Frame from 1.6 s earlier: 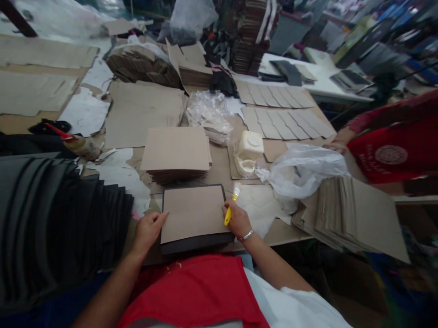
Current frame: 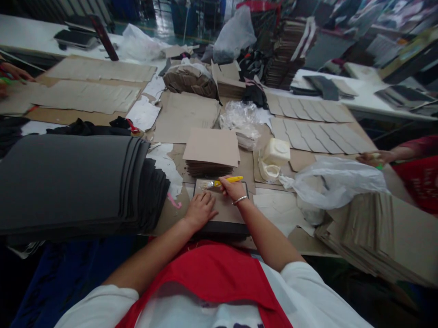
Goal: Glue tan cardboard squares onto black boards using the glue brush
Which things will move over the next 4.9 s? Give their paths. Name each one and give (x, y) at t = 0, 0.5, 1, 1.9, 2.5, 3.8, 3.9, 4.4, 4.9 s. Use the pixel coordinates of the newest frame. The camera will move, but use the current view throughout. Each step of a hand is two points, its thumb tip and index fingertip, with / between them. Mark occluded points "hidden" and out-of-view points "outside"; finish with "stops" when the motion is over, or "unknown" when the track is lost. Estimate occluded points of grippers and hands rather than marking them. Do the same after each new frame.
yellow-handled glue brush: (224, 181) (293, 195) (276, 225) (262, 194) (250, 182) (258, 195) (265, 199) (233, 213) (244, 209)
black board: (58, 180) (58, 180) (58, 180) (58, 180) (58, 180) (58, 180) (58, 180) (87, 200) (125, 225)
white paper strip: hidden hidden hidden (233, 217) (221, 184) (223, 188) (223, 188) (223, 188) hidden
left hand: (217, 212)/(215, 198) (217, 212)/(216, 200) (216, 215)/(213, 201) (234, 216)/(230, 219) (203, 183)/(199, 189) (203, 212)/(198, 194) (156, 245)/(159, 231) unknown
right hand: (221, 177)/(222, 181) (288, 192)/(282, 190) (269, 226)/(268, 223) (250, 197)/(255, 193) (241, 184)/(244, 179) (246, 197)/(247, 191) (252, 204)/(253, 196) (219, 223)/(219, 213) (236, 212)/(232, 208)

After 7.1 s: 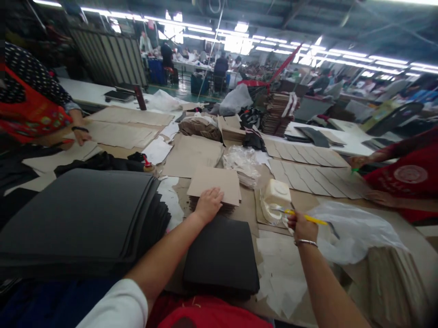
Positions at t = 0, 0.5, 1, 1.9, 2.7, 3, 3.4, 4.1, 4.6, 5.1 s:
yellow-handled glue brush: (301, 216) (210, 176) (223, 183) (249, 195) (263, 244) (260, 243) (258, 241) (256, 244) (257, 241) (258, 239)
tan cardboard square: (215, 185) (215, 185) (215, 185) (217, 167) (223, 241) (221, 242) stops
left hand: (222, 205)/(223, 196) (224, 201)/(225, 198) (226, 204)/(224, 196) (206, 178)/(204, 177) (196, 241)/(191, 253) (194, 246)/(185, 260) (194, 245)/(184, 257) (196, 248)/(187, 262) (196, 247)/(187, 260) (194, 246)/(184, 250)
right hand: (291, 208)/(290, 212) (206, 174)/(207, 177) unknown

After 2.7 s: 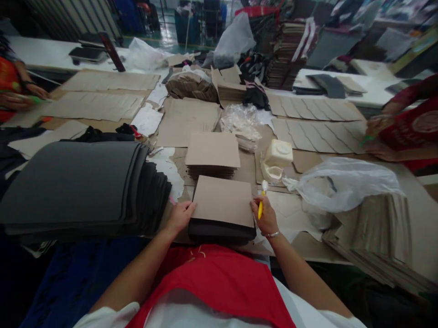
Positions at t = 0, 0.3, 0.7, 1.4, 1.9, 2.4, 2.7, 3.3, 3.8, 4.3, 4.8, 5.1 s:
yellow-handled glue brush: (262, 200) (260, 200) (258, 198) (256, 201) (257, 198) (258, 196) (256, 183) (253, 189) (281, 207) (269, 207) (280, 210) (285, 202)
left hand: (197, 202)/(193, 213) (197, 207)/(189, 219) (196, 206)/(188, 217) (198, 209)/(192, 220) (198, 208)/(191, 218) (197, 208)/(188, 212) (209, 212)/(217, 207) (210, 213)/(216, 207) (226, 219)/(236, 213) (226, 220)/(235, 213) (232, 221)/(238, 208) (263, 224)/(260, 217)
right hand: (253, 202)/(255, 199) (249, 202)/(252, 200) (247, 201)/(250, 200) (249, 203)/(248, 201) (247, 203)/(247, 200) (246, 202)/(250, 196) (248, 184)/(248, 176) (248, 184)/(248, 188) (273, 207)/(273, 202) (262, 209)/(262, 207) (270, 207)/(274, 206) (270, 203)/(279, 197)

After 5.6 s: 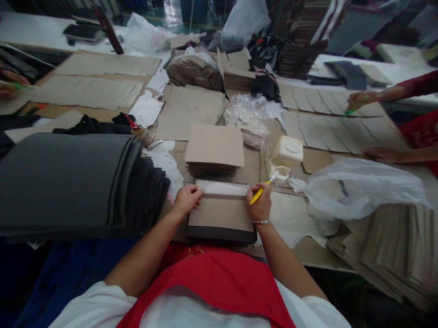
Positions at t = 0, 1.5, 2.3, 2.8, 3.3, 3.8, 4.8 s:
yellow-handled glue brush: (264, 189) (255, 198) (237, 220) (248, 221) (268, 218) (272, 195) (249, 126)
black board: (55, 180) (55, 180) (46, 186) (178, 211) (222, 214) stops
left hand: (205, 189)/(200, 195) (198, 211)/(197, 202) (68, 232)/(72, 208) (214, 263)/(220, 256) (201, 241)/(204, 219) (230, 240)/(233, 221) (228, 167)/(225, 159)
right hand: (251, 190)/(257, 185) (253, 207)/(248, 197) (217, 226)/(221, 215) (230, 223)/(240, 216) (254, 221)/(259, 215) (277, 186)/(259, 184) (244, 123)/(245, 131)

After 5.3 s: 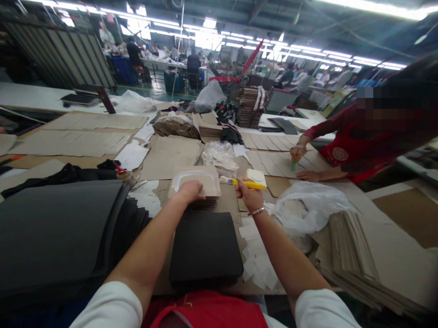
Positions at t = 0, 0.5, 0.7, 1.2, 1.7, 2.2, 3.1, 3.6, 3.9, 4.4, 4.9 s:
yellow-handled glue brush: (243, 183) (247, 199) (248, 205) (238, 227) (237, 226) (237, 226) (237, 222) (237, 219) (267, 227) (251, 236) (263, 234)
tan cardboard square: (195, 182) (195, 173) (207, 199) (205, 240) stops
left hand: (204, 197)/(201, 192) (185, 193)/(179, 188) (187, 215)/(183, 206) (179, 236)/(176, 246) (178, 231)/(175, 243) (181, 232)/(176, 245) (200, 247)/(200, 232) (205, 251)/(207, 238) (207, 253)/(220, 245) (209, 253)/(220, 244) (216, 247)/(220, 233)

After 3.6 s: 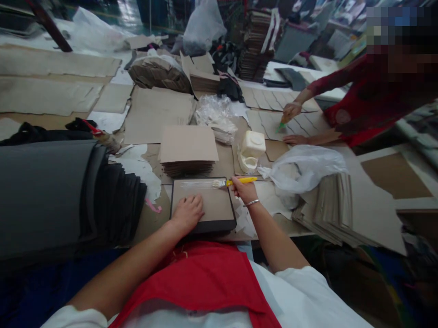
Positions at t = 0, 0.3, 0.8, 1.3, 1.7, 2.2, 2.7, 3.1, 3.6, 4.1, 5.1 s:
yellow-handled glue brush: (234, 182) (265, 188) (246, 197) (259, 195) (260, 192) (242, 179) (229, 178) (232, 176) (225, 184) (258, 196) (197, 199)
white paper strip: hidden hidden hidden (242, 199) (228, 209) (202, 188) (197, 182) (198, 183) stops
left hand: (202, 212)/(204, 200) (205, 213)/(217, 205) (206, 213)/(217, 205) (213, 208)/(217, 195) (233, 206)/(230, 209) (189, 197)/(187, 201) (178, 184)/(176, 191) (179, 183)/(175, 179) (190, 202)/(182, 185) (186, 222)/(186, 219) unknown
right hand: (230, 177)/(230, 182) (257, 186)/(253, 181) (241, 197)/(240, 195) (247, 195)/(252, 192) (243, 195)/(251, 188) (230, 178)/(235, 176) (221, 179)/(222, 176) (223, 179)/(226, 173) (220, 189)/(217, 186) (255, 200)/(251, 196) (193, 207)/(186, 202)

